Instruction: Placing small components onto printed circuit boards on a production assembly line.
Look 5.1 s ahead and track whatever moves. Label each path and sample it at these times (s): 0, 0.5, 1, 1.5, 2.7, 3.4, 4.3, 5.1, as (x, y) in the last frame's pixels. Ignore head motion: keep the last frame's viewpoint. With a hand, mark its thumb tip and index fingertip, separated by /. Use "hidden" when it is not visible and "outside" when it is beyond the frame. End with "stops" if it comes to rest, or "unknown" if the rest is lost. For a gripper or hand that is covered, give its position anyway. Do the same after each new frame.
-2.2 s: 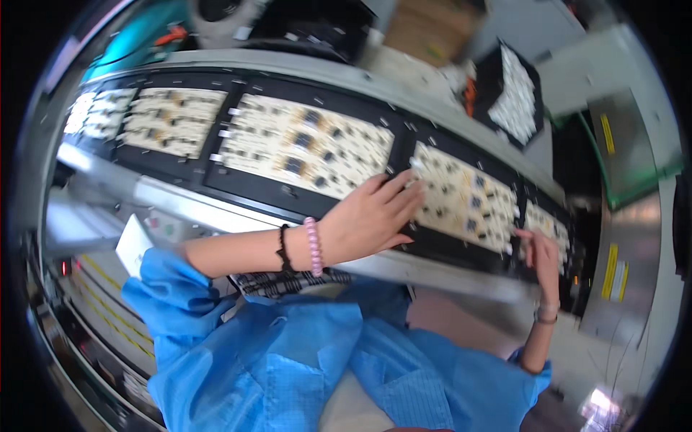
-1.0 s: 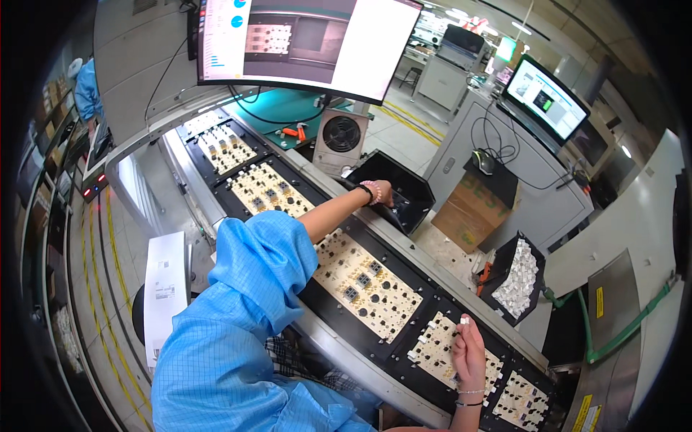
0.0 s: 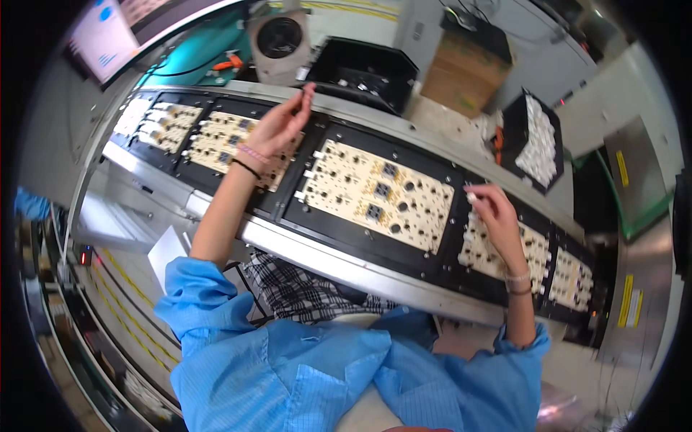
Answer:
small white connector: (471, 197) (451, 207) stops
small white connector: hidden hidden hidden hidden hidden hidden (475, 182) (450, 228)
small black electronic component: (306, 90) (305, 91) (303, 91) (299, 90) (293, 96) (364, 154) hidden (347, 145)
left hand: (294, 93)/(309, 87) (295, 94)/(310, 90) (293, 93)/(309, 89) (289, 92)/(304, 87) (292, 96)/(297, 101) (361, 152)/(359, 149) (331, 129)/(344, 122) (340, 142)/(350, 138)
right hand: (475, 203)/(468, 191) (454, 211)/(450, 185) (453, 209)/(446, 182) (456, 210)/(451, 190) (516, 145)/(520, 128) (536, 117)/(535, 124) (479, 183)/(471, 174) (452, 235)/(459, 227)

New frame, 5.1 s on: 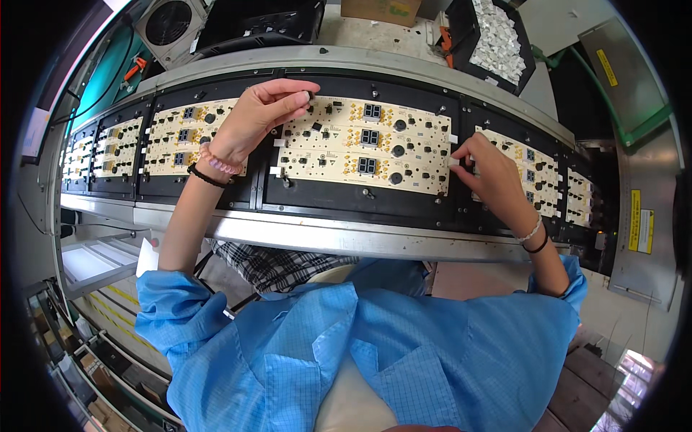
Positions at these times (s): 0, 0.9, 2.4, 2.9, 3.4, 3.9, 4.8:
small white connector: hidden hidden hidden hidden (501, 145) (431, 107) (418, 105)
small black electronic component: (310, 95) (334, 108) (330, 107) (323, 104) (327, 103) stops
small black electronic component: hidden hidden hidden hidden (332, 139) (339, 132) (346, 130)
left hand: (301, 95)/(312, 87) (328, 123)/(332, 113) (312, 121)/(318, 116) (312, 119)/(308, 113) (320, 146)/(326, 133) (323, 155)/(340, 142) (329, 155)/(345, 129)
right hand: (457, 168)/(463, 159) (486, 115)/(470, 118) (457, 194)/(460, 184) (457, 192)/(461, 184) (503, 138)/(484, 123) (439, 104)/(416, 99) (426, 101)/(405, 99)

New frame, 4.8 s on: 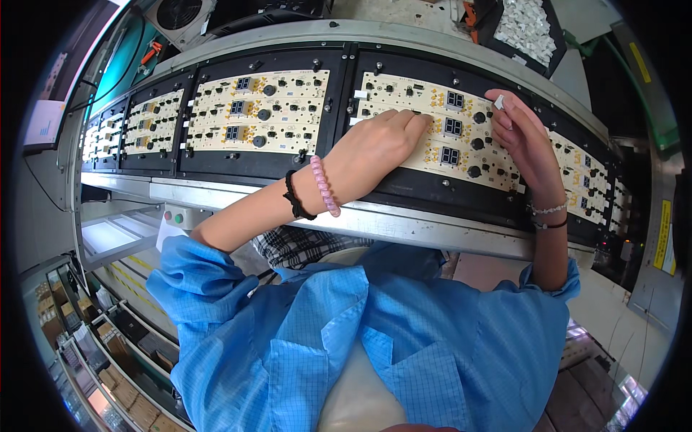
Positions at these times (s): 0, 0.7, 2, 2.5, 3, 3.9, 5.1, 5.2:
small white connector: (498, 102) (490, 101) (492, 99) (473, 82) (370, 83) (319, 87) stops
small black electronic component: (422, 117) (424, 117) hidden hidden (224, 105) (224, 105) hidden hidden
left hand: (409, 141)/(428, 116) (407, 141)/(419, 125) (265, 28)/(263, 26) (258, 0)/(258, 1) (197, 45)/(208, 41) (179, 61)/(197, 46) (177, 66)/(183, 69) (178, 69)/(183, 74)
right hand: (507, 98)/(484, 94) (493, 100)/(472, 96) (488, 93)/(473, 83) (486, 85)/(471, 72) (391, 91)/(381, 80) (339, 89)/(316, 60) (502, 160)/(507, 144) (497, 162)/(503, 146)

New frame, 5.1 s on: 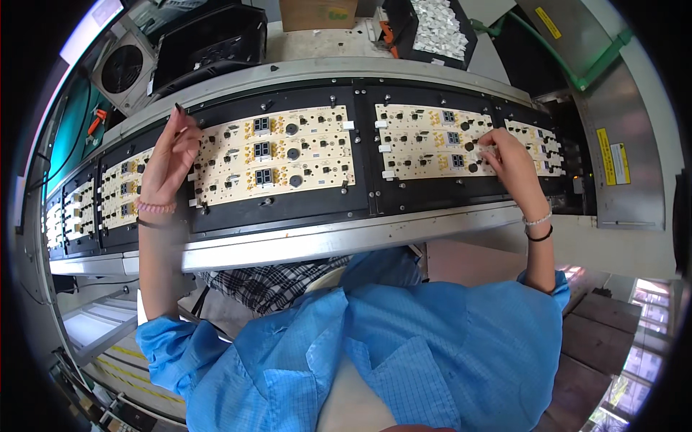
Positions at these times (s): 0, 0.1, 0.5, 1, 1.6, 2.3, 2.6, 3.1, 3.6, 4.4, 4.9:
small white connector: (483, 151) (478, 154) (481, 158) (462, 139) (359, 146) (353, 149) stops
small white connector: hidden hidden hidden hidden hidden hidden hidden hidden (418, 34) (378, 152) (365, 176)
small black electronic component: (181, 109) (181, 111) (235, 125) (228, 128) (170, 131) (171, 133) (168, 138) (162, 139) (158, 143) stops
left hand: (171, 113)/(180, 116) (174, 115)/(181, 121) (232, 127)/(230, 122) (222, 132)/(220, 128) (166, 134)/(165, 130) (166, 137)/(165, 133) (164, 141)/(163, 139) (157, 142)/(156, 139) (155, 145)/(153, 142) (149, 147)/(148, 142) (150, 147)/(149, 142)
right hand: (485, 154)/(487, 142) (481, 156)/(483, 144) (485, 156)/(488, 149) (466, 144)/(464, 134) (370, 145)/(361, 132) (362, 151)/(349, 126) (416, 50)/(414, 36) (418, 33)/(420, 27) (412, 34)/(417, 27) (380, 158)/(377, 145) (373, 179)/(371, 166)

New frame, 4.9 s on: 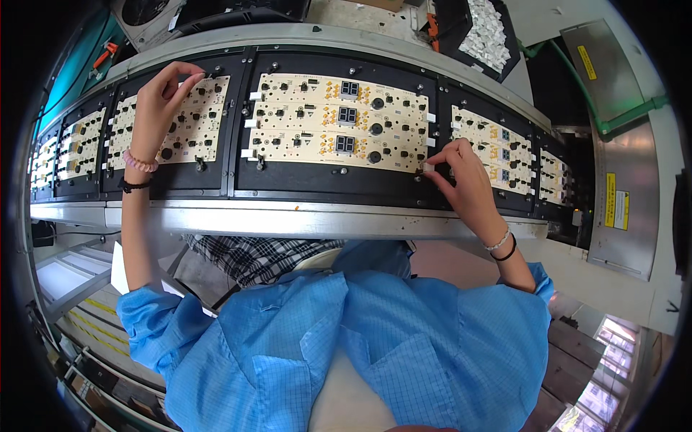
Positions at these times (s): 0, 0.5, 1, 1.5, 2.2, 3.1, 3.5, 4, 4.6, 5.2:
small black electronic component: (203, 75) (205, 75) (205, 75) (206, 77) (208, 76) (206, 73) (193, 70) (188, 71) (182, 71) hidden
left hand: (196, 76)/(196, 70) (198, 78)/(197, 72) (196, 78)/(196, 73) (200, 78)/(198, 74) (203, 78)/(200, 73) (198, 76)/(197, 73) (187, 75)/(186, 72) (182, 75)/(181, 71) (177, 74)/(175, 71) (149, 51)/(159, 53)
right hand: (434, 172)/(438, 160) (436, 168)/(435, 156) (432, 135)/(426, 109) (443, 171)/(435, 145) (364, 165)/(352, 139) (296, 91)/(280, 78) (288, 115)/(280, 94) (289, 142)/(268, 121) (289, 158)/(275, 151) outside

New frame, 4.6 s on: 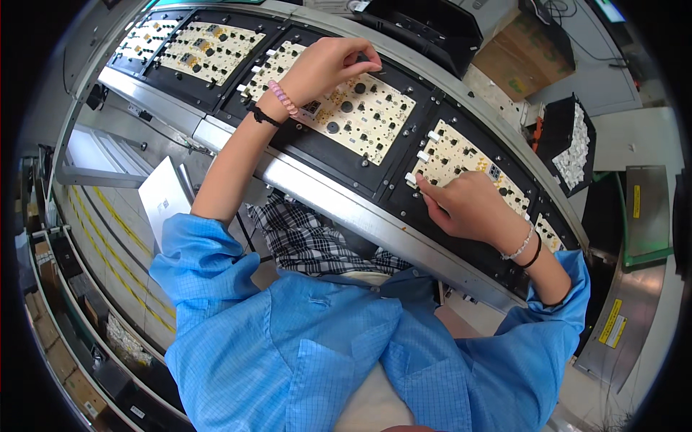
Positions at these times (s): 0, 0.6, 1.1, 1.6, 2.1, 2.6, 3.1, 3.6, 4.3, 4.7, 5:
small white connector: hidden hidden hidden hidden hidden (538, 75) (504, 61) (462, 49) (444, 94) (413, 87) (414, 91)
left hand: (375, 67)/(371, 61) (372, 29)/(371, 35) outside/(307, 11) outside outside outside outside outside outside/(236, 13) (229, 3)/(228, 18) (229, 0)/(229, 15)
right hand: (434, 199)/(423, 185) (577, 117)/(586, 107) (566, 118)/(572, 114) (578, 121)/(576, 123) (582, 109)/(580, 111) (533, 89)/(531, 69) (484, 58)/(464, 55) (470, 49)/(458, 51) (450, 94)/(439, 93) (420, 91)/(414, 85) (417, 97)/(416, 91)

